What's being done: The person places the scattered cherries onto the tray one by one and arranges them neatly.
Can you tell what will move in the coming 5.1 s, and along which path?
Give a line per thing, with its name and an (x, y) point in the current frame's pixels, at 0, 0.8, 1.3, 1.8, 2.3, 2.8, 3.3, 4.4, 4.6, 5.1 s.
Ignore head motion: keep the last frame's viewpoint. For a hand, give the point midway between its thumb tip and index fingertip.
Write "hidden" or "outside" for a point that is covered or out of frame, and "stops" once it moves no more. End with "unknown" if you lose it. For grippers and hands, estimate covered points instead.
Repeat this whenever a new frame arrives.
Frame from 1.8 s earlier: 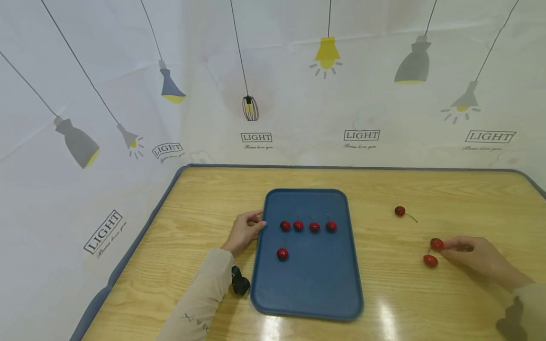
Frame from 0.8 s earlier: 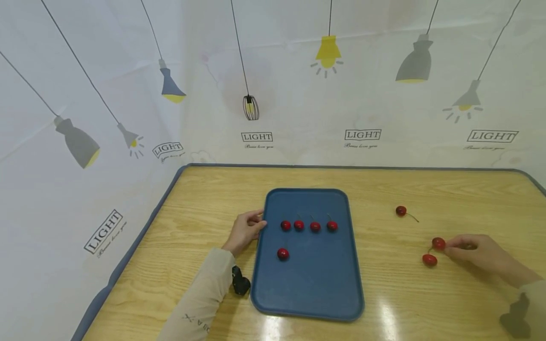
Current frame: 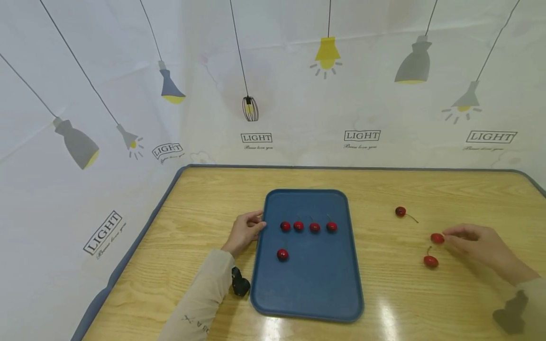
red cherry: (437, 239) (433, 234) (427, 232) (419, 233) (406, 231) (388, 230) (374, 235) (319, 258) (312, 259) (303, 259)
right hand: (434, 232) (427, 223) (426, 220) (417, 220) (404, 221) (389, 218) (370, 220) (316, 241) (310, 242) (300, 242)

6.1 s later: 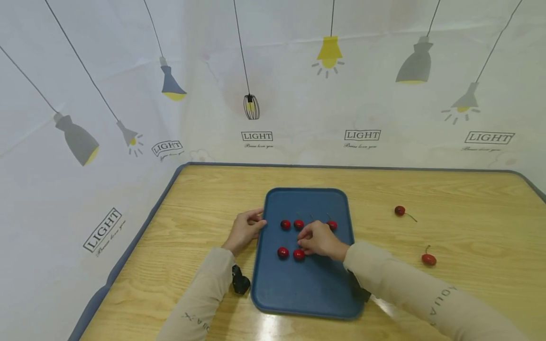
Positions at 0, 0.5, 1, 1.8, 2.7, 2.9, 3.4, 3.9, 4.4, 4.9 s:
right hand: (298, 239) (297, 237) (297, 237) (298, 239) (312, 238) (323, 240) (361, 227) (398, 223) (417, 231) (419, 240)

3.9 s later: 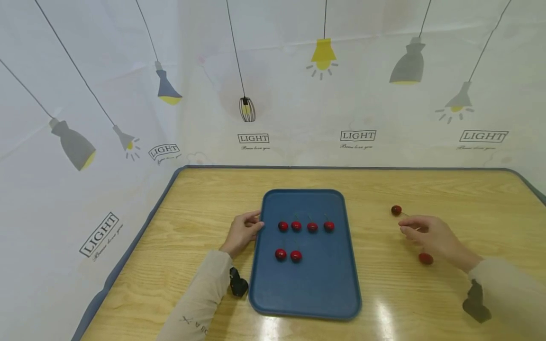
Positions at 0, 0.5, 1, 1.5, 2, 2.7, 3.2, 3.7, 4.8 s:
red cherry: (426, 259) (426, 259) (426, 259) (425, 260) (424, 261) (431, 263) (434, 264) (419, 261) (379, 247)
right hand: (394, 223) (413, 230) (415, 240) (412, 242) (411, 244) (412, 245) (411, 241) (401, 238) (372, 225)

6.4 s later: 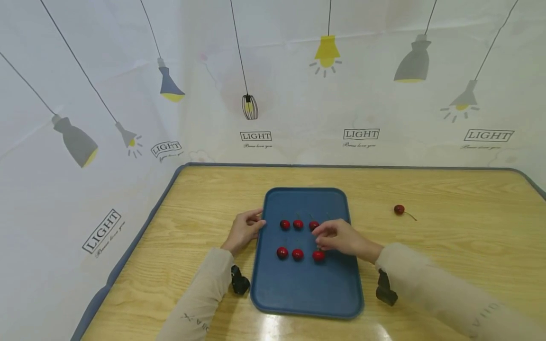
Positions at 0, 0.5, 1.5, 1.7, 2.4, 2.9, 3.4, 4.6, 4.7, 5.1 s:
right hand: (314, 235) (313, 237) (312, 238) (313, 238) (313, 236) (314, 237) (317, 236) (378, 211) (382, 210) (395, 205)

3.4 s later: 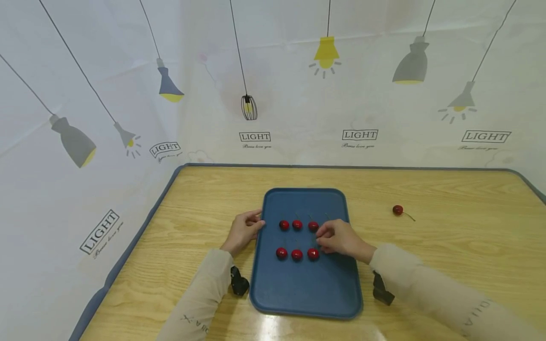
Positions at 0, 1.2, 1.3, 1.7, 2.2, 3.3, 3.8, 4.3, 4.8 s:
right hand: (316, 237) (377, 212) (381, 211) (393, 205) (399, 206) (396, 213) stops

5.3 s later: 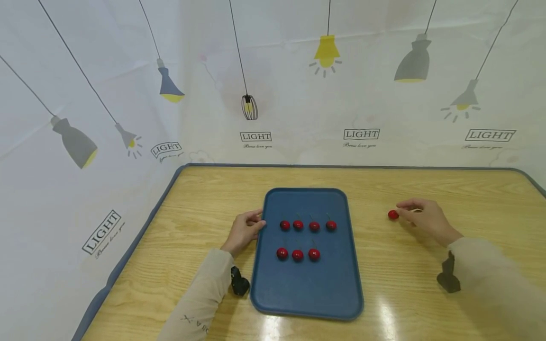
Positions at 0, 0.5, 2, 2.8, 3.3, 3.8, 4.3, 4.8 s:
red cherry: (393, 215) (387, 212) (380, 226) (358, 236) (347, 245) (339, 251) (336, 257) (335, 256)
right hand: (392, 207) (388, 203) (372, 211) (355, 223) (343, 229) (334, 235) (330, 240) (329, 239)

